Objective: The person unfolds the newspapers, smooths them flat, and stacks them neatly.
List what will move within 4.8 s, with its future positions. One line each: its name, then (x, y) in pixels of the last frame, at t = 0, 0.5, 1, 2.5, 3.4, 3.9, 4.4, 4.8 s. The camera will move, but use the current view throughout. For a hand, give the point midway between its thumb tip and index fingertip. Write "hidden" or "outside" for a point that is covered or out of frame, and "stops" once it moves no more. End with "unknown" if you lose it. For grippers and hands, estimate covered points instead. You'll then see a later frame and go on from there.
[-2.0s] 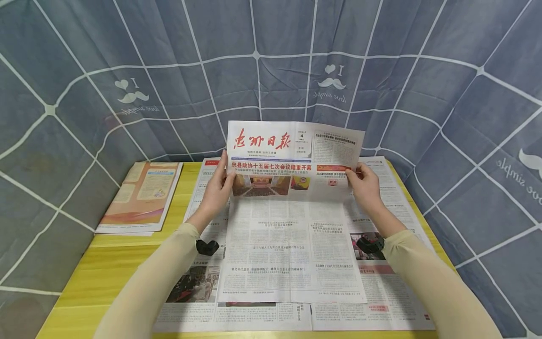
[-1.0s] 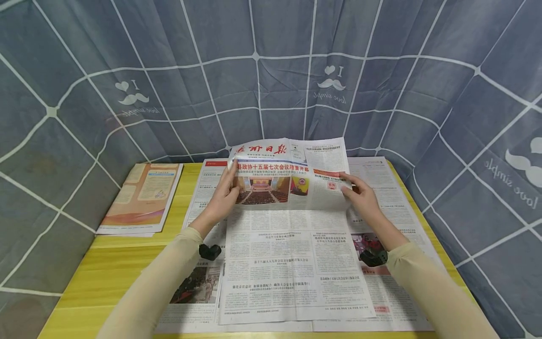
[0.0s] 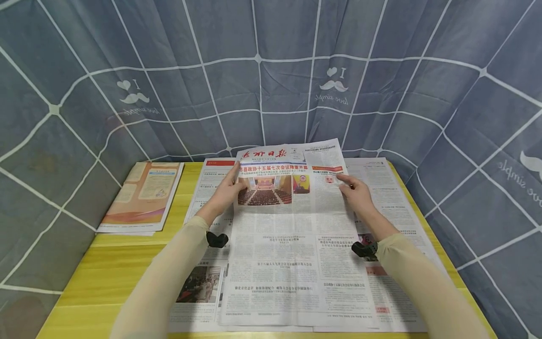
left hand: (239, 171) (244, 186) (247, 192) (246, 197) (302, 230) (313, 236) (315, 231) (314, 216)
right hand: (337, 180) (335, 183) (333, 188) (345, 206) (343, 211) (343, 210) (339, 206) (335, 205)

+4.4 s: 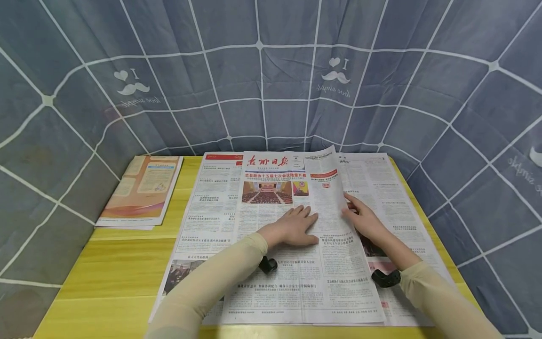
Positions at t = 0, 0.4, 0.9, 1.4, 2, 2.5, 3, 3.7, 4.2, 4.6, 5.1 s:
left hand: (316, 226) (316, 211) (310, 195) (311, 192) (316, 196) (314, 199) (313, 201) (311, 203) (310, 203) (308, 201) (304, 196)
right hand: (341, 201) (337, 200) (329, 198) (327, 197) (326, 197) (327, 199) (328, 200) (333, 201) (337, 207) stops

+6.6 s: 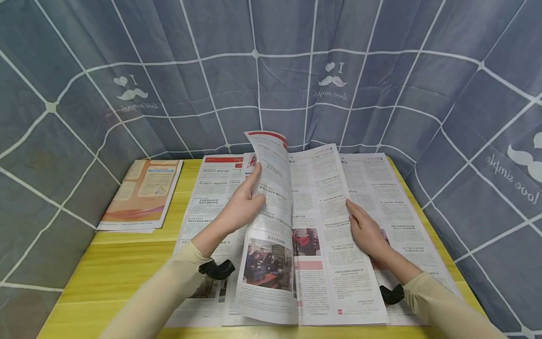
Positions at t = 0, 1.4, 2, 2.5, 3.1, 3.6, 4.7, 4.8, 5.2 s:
large newspaper with red masthead: (296, 231) (285, 226) (285, 226) (286, 227) (288, 227) (290, 227) (295, 227) stops
left hand: (258, 178) (211, 175) (197, 177) (187, 183) (182, 193) (179, 199) (183, 208) stops
right hand: (346, 207) (367, 203) (376, 202) (383, 200) (389, 201) (396, 204) (404, 209) stops

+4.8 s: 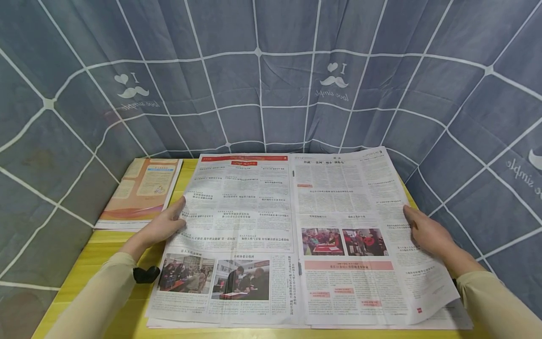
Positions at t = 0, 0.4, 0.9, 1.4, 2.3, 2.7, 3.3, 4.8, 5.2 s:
right hand: (406, 214) (406, 215) (405, 214) (404, 213) (408, 233) (414, 238) (422, 239) (299, 219) (281, 221)

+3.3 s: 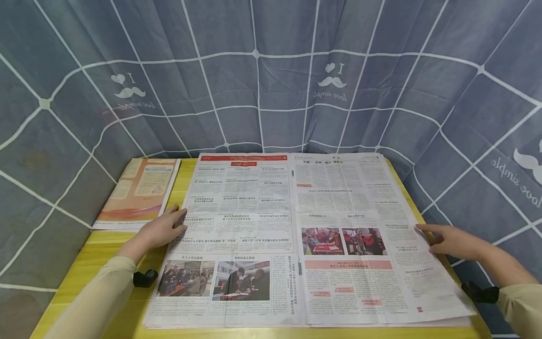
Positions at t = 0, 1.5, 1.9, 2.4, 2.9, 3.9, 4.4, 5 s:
folded orange newspaper: (139, 192) (139, 192) (139, 192) (139, 192) (139, 192) (143, 193) (145, 195) (150, 167)
right hand: (420, 237) (299, 219) (281, 221) (256, 225) (234, 228) (219, 225) (218, 228) (215, 220)

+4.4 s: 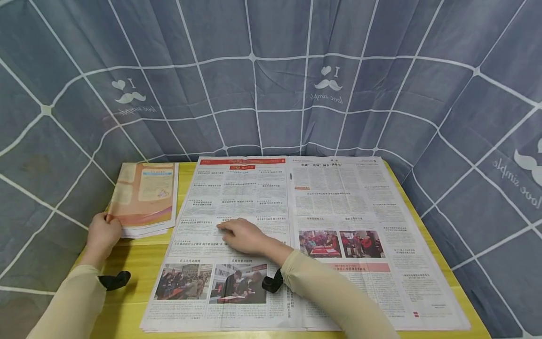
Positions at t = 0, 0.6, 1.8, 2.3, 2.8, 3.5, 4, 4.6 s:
folded orange newspaper: (144, 198) (149, 171) (249, 188) (276, 196) (295, 206) (299, 212) stops
left hand: (108, 224) (110, 189) (214, 197) (244, 198) (265, 208) (271, 213) (270, 216) unknown
right hand: (216, 230) (213, 223) (274, 191) (301, 196) (320, 206) (323, 214) stops

